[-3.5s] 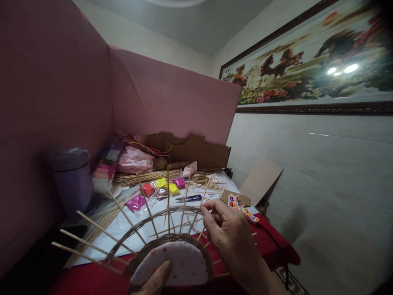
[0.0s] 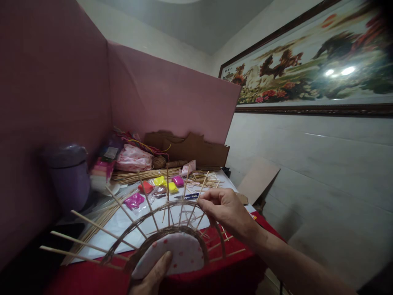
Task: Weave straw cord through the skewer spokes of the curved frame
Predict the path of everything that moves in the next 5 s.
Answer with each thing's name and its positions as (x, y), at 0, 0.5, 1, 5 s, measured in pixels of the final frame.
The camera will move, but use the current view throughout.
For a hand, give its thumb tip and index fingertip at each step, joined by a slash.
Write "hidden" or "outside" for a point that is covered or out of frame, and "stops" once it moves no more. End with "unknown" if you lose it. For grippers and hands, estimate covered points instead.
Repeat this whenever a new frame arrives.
fan-shaped skewer frame with polka-dot center: hidden hidden (169, 238) (164, 231)
thin straw cord: (197, 204) (199, 205) (198, 204) (188, 217)

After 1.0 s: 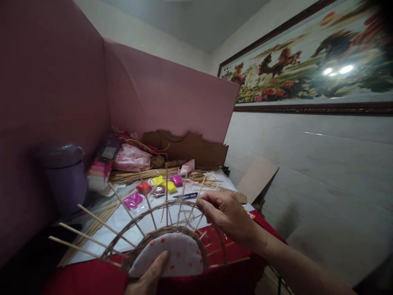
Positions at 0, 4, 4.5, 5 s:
fan-shaped skewer frame with polka-dot center: (167, 238) (162, 231) (180, 234) (202, 237)
thin straw cord: (196, 204) (187, 216) (185, 221) (183, 226)
left hand: (164, 251)/(159, 243) (152, 244)/(150, 239) unknown

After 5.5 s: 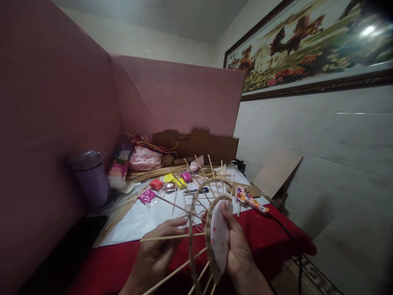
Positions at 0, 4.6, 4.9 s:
fan-shaped skewer frame with polka-dot center: (213, 227) (212, 175) (212, 175)
thin straw cord: (185, 223) (186, 190) (187, 190)
left hand: (183, 239)/(187, 237) (181, 192)/(185, 195) (183, 193)/(185, 197)
right hand: (220, 206)/(215, 213) (215, 163)/(215, 167) (215, 163)/(215, 167)

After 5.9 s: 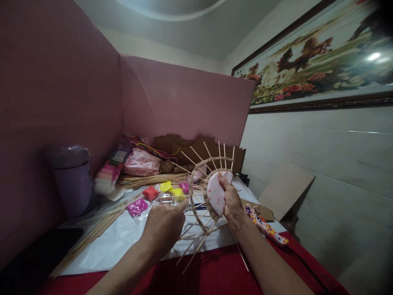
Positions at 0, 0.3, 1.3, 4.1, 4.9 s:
thin straw cord: (186, 203) (186, 203) (187, 202) (200, 209) (200, 212)
left hand: (177, 210)/(187, 203) (180, 211)/(189, 203) (181, 211)/(188, 206) (197, 214)/(204, 207) (193, 219)/(201, 212)

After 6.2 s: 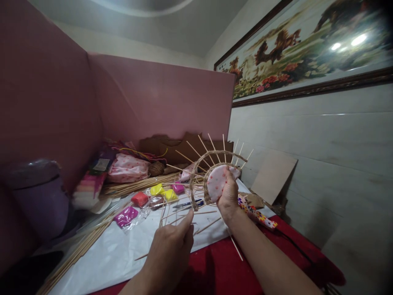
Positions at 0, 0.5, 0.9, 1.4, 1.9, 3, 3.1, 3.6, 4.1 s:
left hand: (189, 227)/(195, 211) (186, 227)/(194, 211) (182, 232)/(192, 214) (180, 230)/(187, 228) (192, 219)/(186, 225) unknown
right hand: (227, 167)/(224, 171) (227, 167)/(223, 171) (222, 168)/(221, 173) (223, 168)/(220, 173) (225, 167)/(222, 172) (220, 170)/(217, 173) (219, 170)/(217, 174) (219, 171)/(217, 174) (224, 170)/(221, 174)

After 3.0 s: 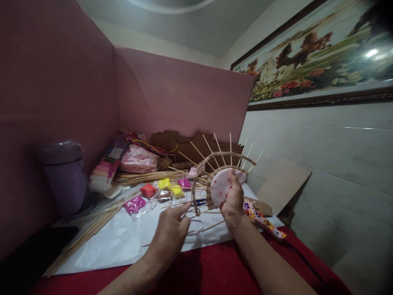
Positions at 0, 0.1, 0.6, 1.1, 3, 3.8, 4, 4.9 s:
thin straw cord: (182, 204) (182, 204) (183, 205) (182, 206) (188, 203) (186, 198) (189, 197) (195, 203)
right hand: (231, 171)/(228, 174) (231, 171)/(227, 175) (230, 172)/(226, 175) (235, 171)/(231, 175) (234, 172)/(228, 175) (238, 173)/(230, 174) (236, 173)/(227, 176) (239, 174)/(229, 175)

